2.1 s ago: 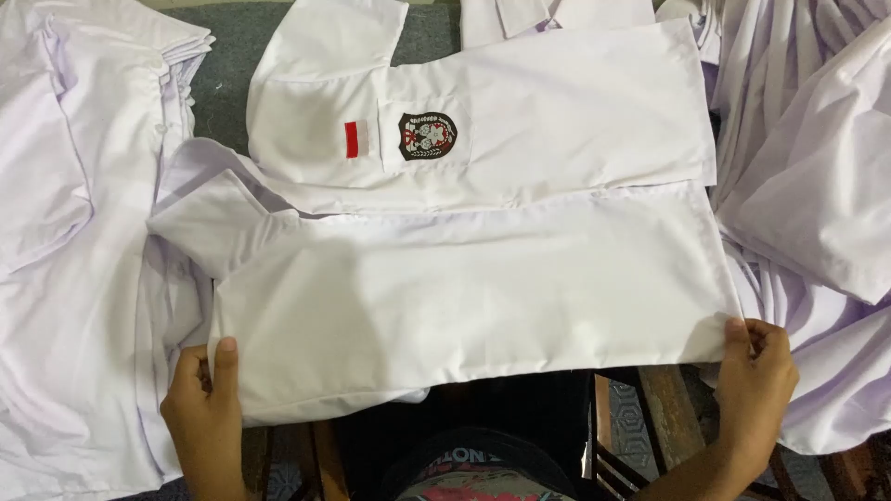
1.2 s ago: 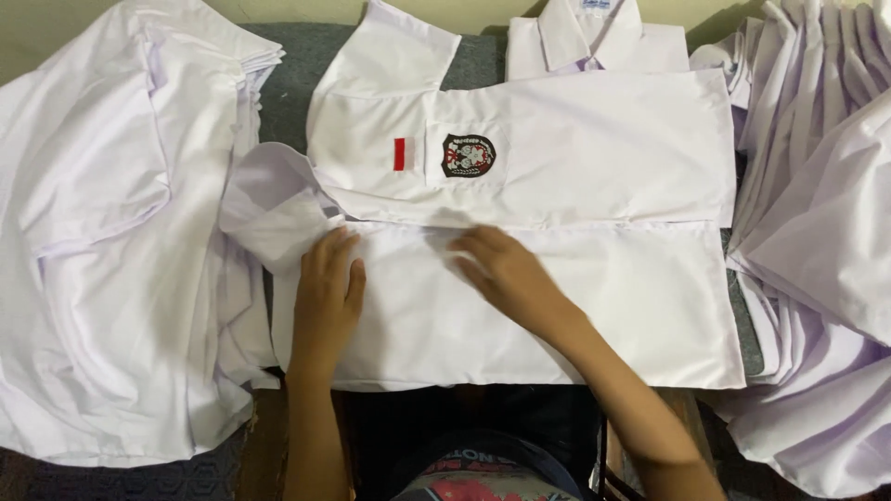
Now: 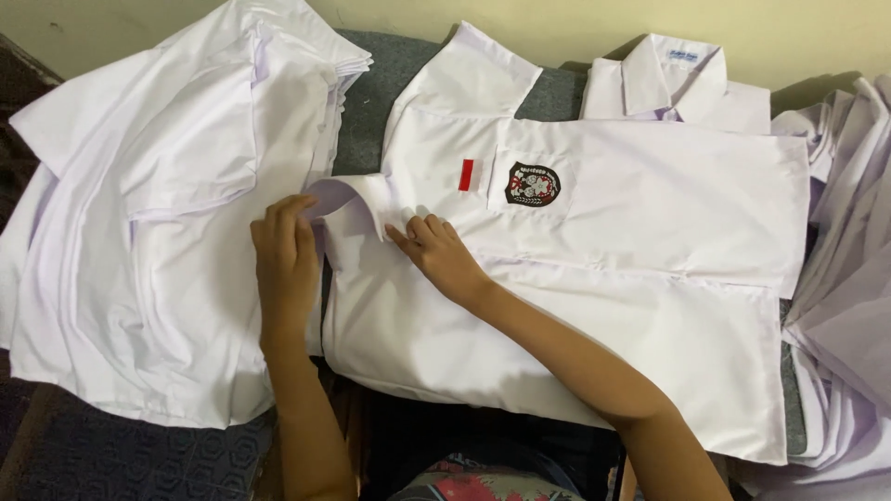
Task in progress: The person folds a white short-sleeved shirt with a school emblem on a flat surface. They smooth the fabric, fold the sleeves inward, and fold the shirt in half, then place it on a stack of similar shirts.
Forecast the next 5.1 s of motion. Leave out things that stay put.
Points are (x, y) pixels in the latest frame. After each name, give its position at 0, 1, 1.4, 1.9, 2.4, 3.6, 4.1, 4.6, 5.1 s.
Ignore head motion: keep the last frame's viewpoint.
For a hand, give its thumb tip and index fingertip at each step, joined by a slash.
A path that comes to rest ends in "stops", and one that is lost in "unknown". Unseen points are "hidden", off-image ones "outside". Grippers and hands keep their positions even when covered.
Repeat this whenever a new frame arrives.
left hand: (298, 219)/(318, 204) (409, 234)/(420, 234) (465, 164)/(459, 139) (444, 170)/(434, 138) (442, 172)/(432, 139) (650, 172)/(647, 138) (640, 174)/(639, 139) stops
right hand: (411, 245)/(391, 228) (416, 252)/(407, 249) (461, 228)/(469, 241) (585, 209)/(597, 173) (691, 205)/(703, 177) (616, 186)/(620, 148) (703, 165)/(712, 143) (697, 148)/(696, 138) (702, 148)/(730, 139)

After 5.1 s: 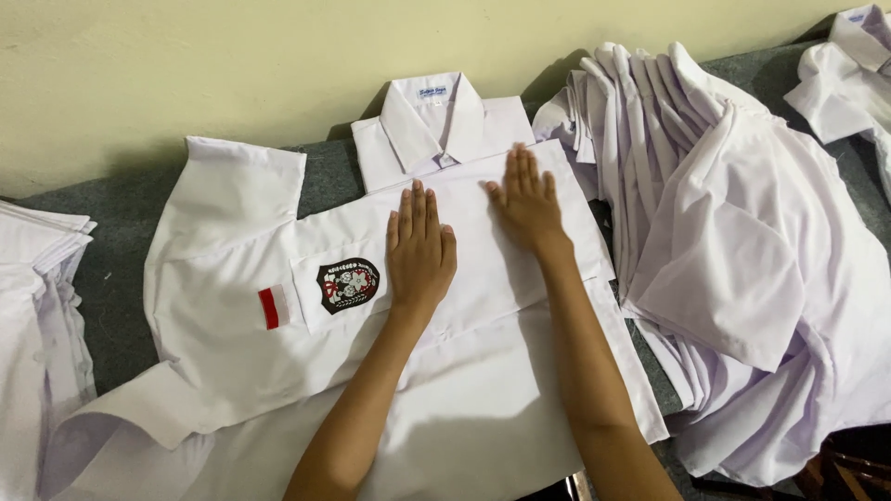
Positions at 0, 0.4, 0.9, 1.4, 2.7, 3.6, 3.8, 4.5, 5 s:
left hand: (445, 228)/(431, 192) (445, 229)/(431, 193) (445, 228)/(432, 192) (445, 229)/(431, 193) (250, 288)/(227, 256) (302, 233)/(286, 201) (294, 209)/(288, 182) (238, 176)/(216, 149) (327, 183)/(305, 154)
right hand: (487, 179)/(510, 153) (540, 164)/(552, 152) (477, 181)/(502, 145) (512, 166)/(539, 148) (392, 226)/(396, 189) (396, 222)/(398, 187) stops

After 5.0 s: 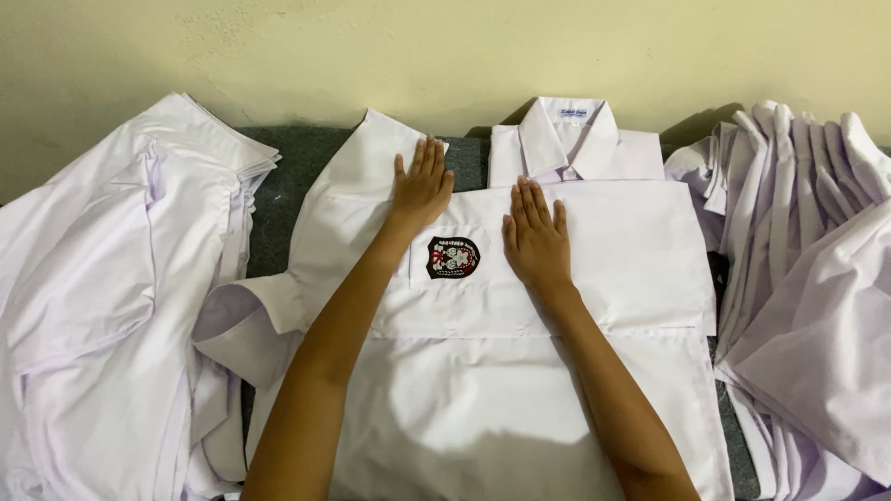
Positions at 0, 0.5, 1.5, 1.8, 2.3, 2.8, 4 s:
left hand: (452, 172)/(441, 144) (476, 187)/(477, 154) (452, 384)/(451, 339) (447, 388)/(447, 342) (445, 387)/(448, 343) (434, 402)/(440, 358) outside/(622, 464)
right hand: (507, 217)/(514, 188) (507, 217)/(513, 188) (448, 365)/(446, 339) (489, 394)/(483, 352) (606, 394)/(603, 351) (670, 387)/(675, 349) (681, 399)/(680, 359)

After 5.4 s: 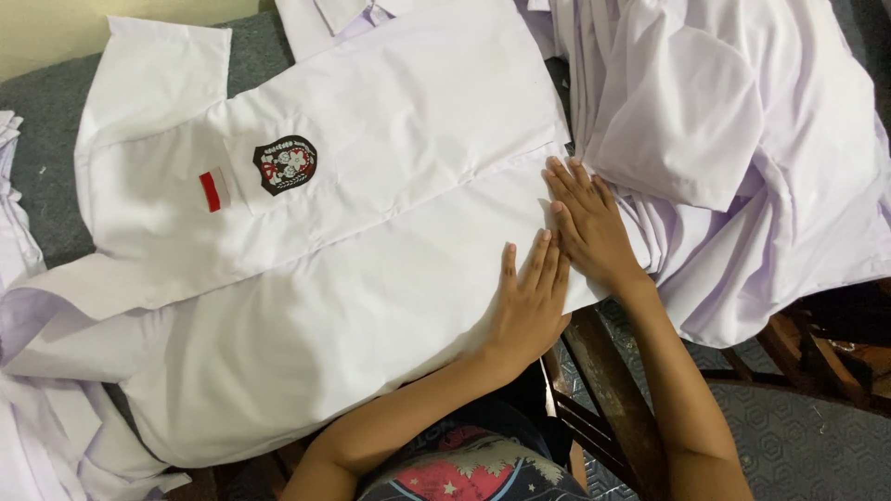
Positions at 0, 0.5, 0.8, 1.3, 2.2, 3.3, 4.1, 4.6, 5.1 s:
white short-sleeved shirt with school emblem: (348, 234) (351, 231) (347, 231) (344, 233) (330, 240) (344, 232) stops
left hand: (570, 310)/(568, 255) (581, 304)/(608, 264) (594, 391)/(640, 382) (392, 310)/(415, 295) (151, 374)/(169, 345) (138, 301)/(141, 303) stops
right hand: (552, 207)/(542, 171) (667, 166)/(600, 143) (648, 170)/(601, 158) (425, 279)/(398, 249) (393, 265)/(369, 248) (196, 265)/(191, 253) (181, 276)/(203, 271) stops

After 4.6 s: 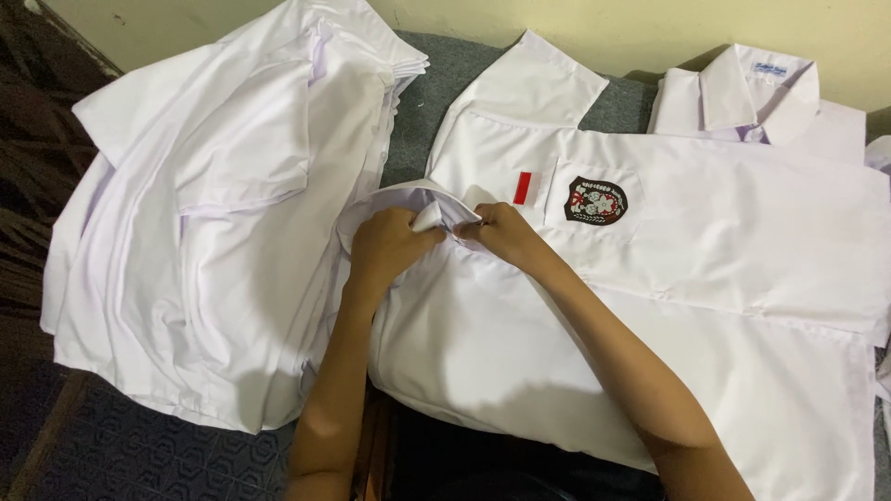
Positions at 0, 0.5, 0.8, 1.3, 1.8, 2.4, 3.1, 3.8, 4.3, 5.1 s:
left hand: (443, 236)/(427, 238) (443, 233)/(428, 242) (441, 230)/(428, 243) (456, 229)/(430, 216) (459, 221)/(436, 217) (461, 227)/(436, 213) (449, 226)/(430, 212) (428, 208)/(405, 238) (426, 210)/(406, 238) (455, 247)/(439, 256)
right hand: (458, 234)/(467, 242) (455, 236)/(461, 241) (453, 241)/(460, 242) (447, 243)/(465, 237) (448, 246)/(467, 237) (453, 247)/(468, 243) (451, 239)/(467, 247) (453, 239)/(473, 255) (454, 251)/(456, 250) (452, 240)/(452, 237)

